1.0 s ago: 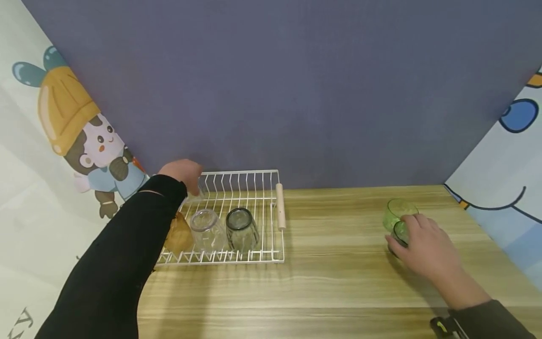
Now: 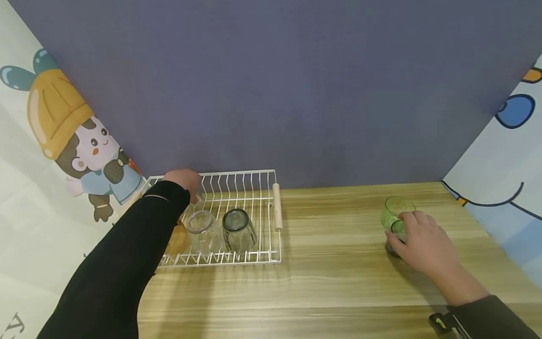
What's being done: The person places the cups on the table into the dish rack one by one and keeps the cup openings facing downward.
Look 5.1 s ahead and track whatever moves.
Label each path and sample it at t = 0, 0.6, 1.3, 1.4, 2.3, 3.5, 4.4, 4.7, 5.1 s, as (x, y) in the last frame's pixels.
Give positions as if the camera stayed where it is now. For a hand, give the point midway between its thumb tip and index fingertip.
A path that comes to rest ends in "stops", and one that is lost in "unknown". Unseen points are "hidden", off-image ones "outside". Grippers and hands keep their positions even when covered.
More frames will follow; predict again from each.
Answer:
smoky gray glass cup: (396, 236) (396, 236) (396, 236) (396, 236) (398, 240) (369, 227) (345, 239) (343, 241) (329, 249)
left hand: (195, 197) (199, 196) (190, 182) (197, 188) (251, 235) (255, 240) (271, 248) (278, 251) (285, 252)
right hand: (399, 228) (400, 228) (401, 230) (400, 230) (396, 233) (370, 211) (353, 224) (353, 226) (340, 236)

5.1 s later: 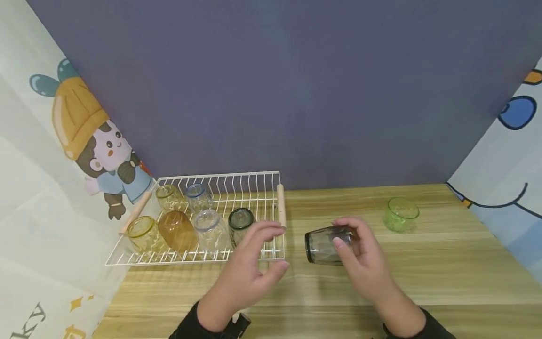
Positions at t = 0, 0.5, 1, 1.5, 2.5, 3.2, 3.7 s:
smoky gray glass cup: (329, 245) (319, 252) (313, 262) (311, 262) (295, 250) (270, 238) (241, 207)
left hand: (288, 248) (300, 250) (317, 262) (315, 264) (298, 249) (273, 238) (244, 209)
right hand: (341, 234) (332, 242) (326, 251) (328, 249) (328, 248) (338, 243) (341, 251)

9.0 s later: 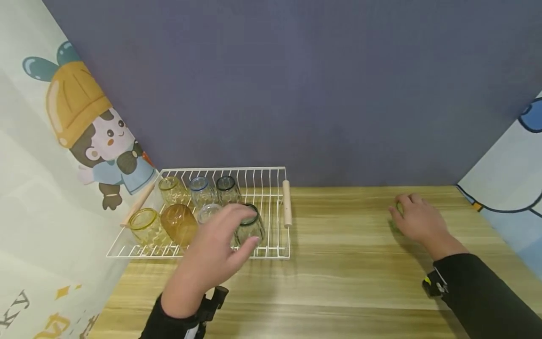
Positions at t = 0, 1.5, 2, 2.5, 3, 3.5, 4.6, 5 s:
green glass cup: hidden (390, 206) (371, 212) (346, 224) (330, 237) (316, 247) (295, 239) (272, 224)

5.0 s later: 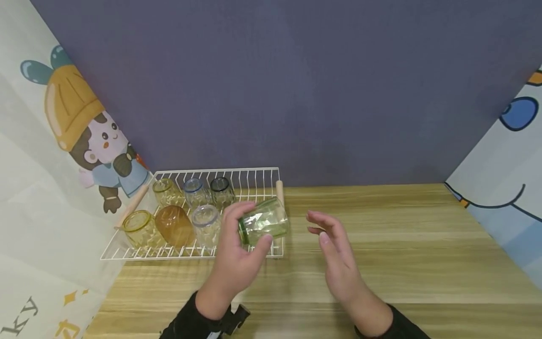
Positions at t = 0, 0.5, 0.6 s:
green glass cup: (264, 222) (255, 212) (253, 207)
left hand: (265, 221) (257, 211) (255, 208)
right hand: (321, 226) (310, 228) (309, 229)

